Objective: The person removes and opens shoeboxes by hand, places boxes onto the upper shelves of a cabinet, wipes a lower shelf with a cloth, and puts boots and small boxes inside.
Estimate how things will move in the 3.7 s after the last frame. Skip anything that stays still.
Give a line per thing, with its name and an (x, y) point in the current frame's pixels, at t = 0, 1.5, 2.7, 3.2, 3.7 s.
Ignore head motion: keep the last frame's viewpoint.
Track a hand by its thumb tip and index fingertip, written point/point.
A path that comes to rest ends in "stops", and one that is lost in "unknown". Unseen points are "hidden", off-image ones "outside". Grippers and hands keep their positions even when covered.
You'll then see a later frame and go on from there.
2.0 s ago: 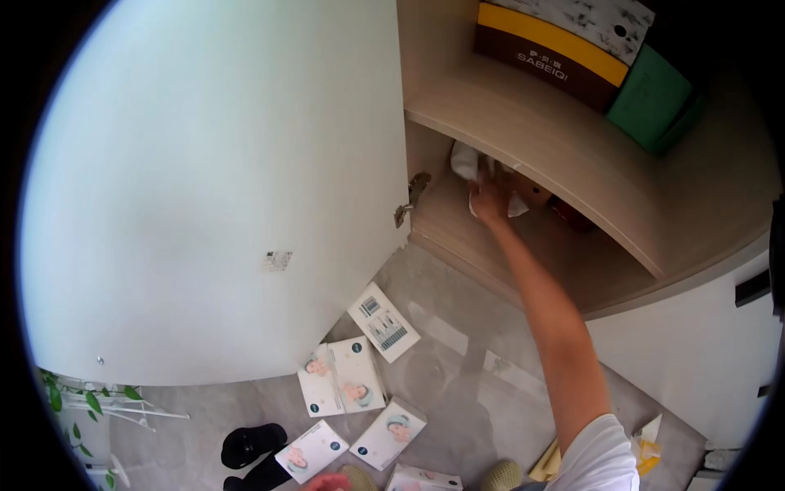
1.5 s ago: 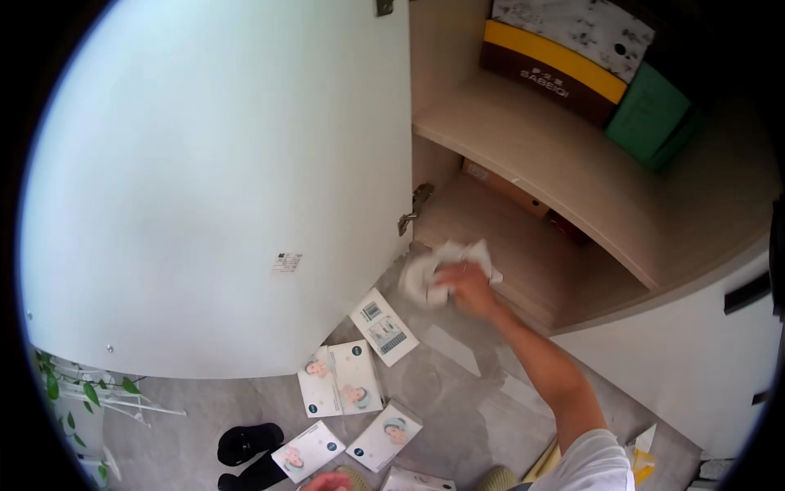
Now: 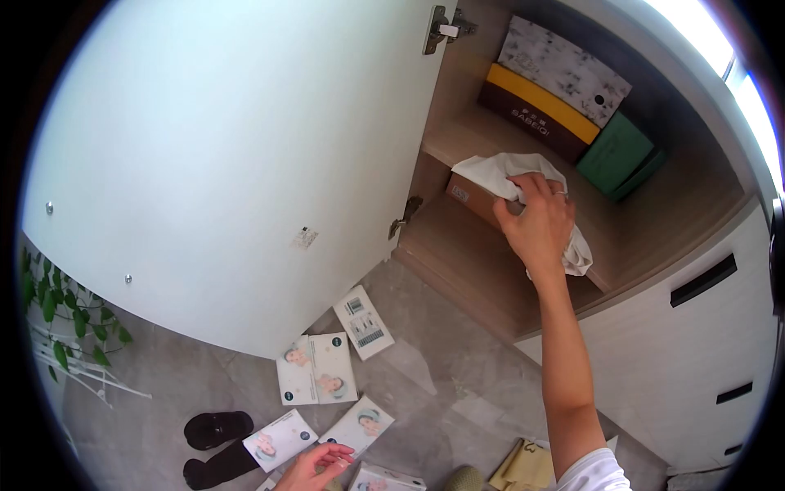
white cleaning cloth: (518, 178) (528, 204) (465, 430) (466, 460) (466, 460)
black ankle boot: (218, 428) (218, 428) (218, 428) (224, 427) (205, 418)
left hand: (344, 463)/(350, 452) (324, 442)/(331, 431) (336, 446)/(329, 444) (233, 431)/(207, 414) (183, 418)/(177, 407)
right hand: (507, 202)/(515, 183) (534, 228)/(532, 220) (468, 429)/(470, 419) (423, 434)/(421, 419) (424, 446)/(419, 431)

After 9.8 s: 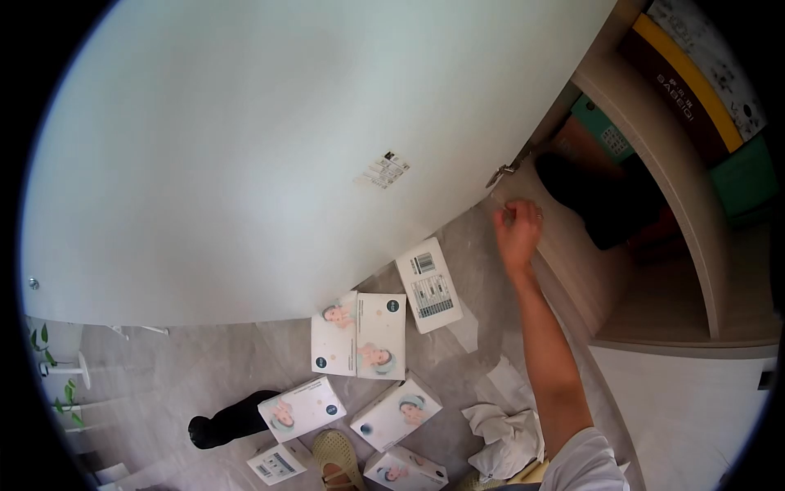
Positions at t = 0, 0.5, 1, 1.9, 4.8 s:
white cleaning cloth: (504, 441) (504, 441) (507, 361) (493, 287) (500, 286)

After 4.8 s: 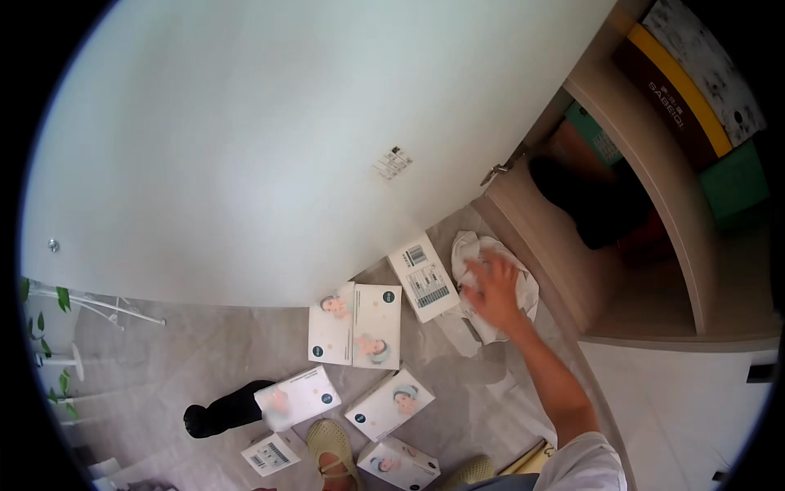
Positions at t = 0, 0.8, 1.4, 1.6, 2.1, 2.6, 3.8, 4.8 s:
white cleaning cloth: (493, 280) (498, 426) (519, 446) stops
black ankle boot: (226, 411) (226, 411) (226, 411) (226, 411) (226, 411) (226, 411) (459, 398) (611, 264)
white tissue box with baby picture: (297, 398) (298, 400) (437, 449) (626, 330) (650, 69) (642, 76) stops
left hand: outside/(272, 490) (293, 422)/(285, 385) (394, 480)/(400, 418) (367, 446)/(354, 403) (336, 444)/(331, 419) (249, 423)/(223, 404) outside (344, 398)/(329, 367)
right hand: (479, 284)/(473, 265) (485, 422)/(485, 403) (468, 479)/(467, 443) (608, 402)/(662, 349) (631, 114)/(652, 80) (609, 286)/(627, 257) (513, 394)/(478, 383) (531, 284)/(507, 271)

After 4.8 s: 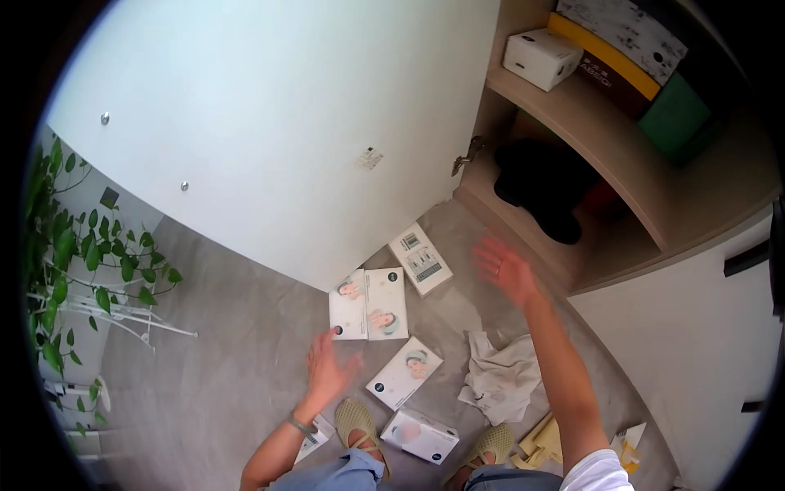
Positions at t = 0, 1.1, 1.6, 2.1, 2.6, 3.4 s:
white tissue box with baby picture: (348, 306) (446, 326) (565, 28) (543, 22) stops
white tissue box with baby picture: (386, 303) (386, 303) (386, 303) (386, 303) (412, 303) outside
left hand: (362, 361)/(347, 336) (430, 411)/(406, 349) (419, 398)/(418, 364) (410, 337)/(368, 295) (431, 345)/(382, 296) (410, 405)/(409, 359)
right hand: (503, 245)/(484, 240) (437, 345)/(479, 293) (611, 27)/(599, 35) (543, 146)/(526, 136) (429, 332)/(441, 295) outside/(605, 18)

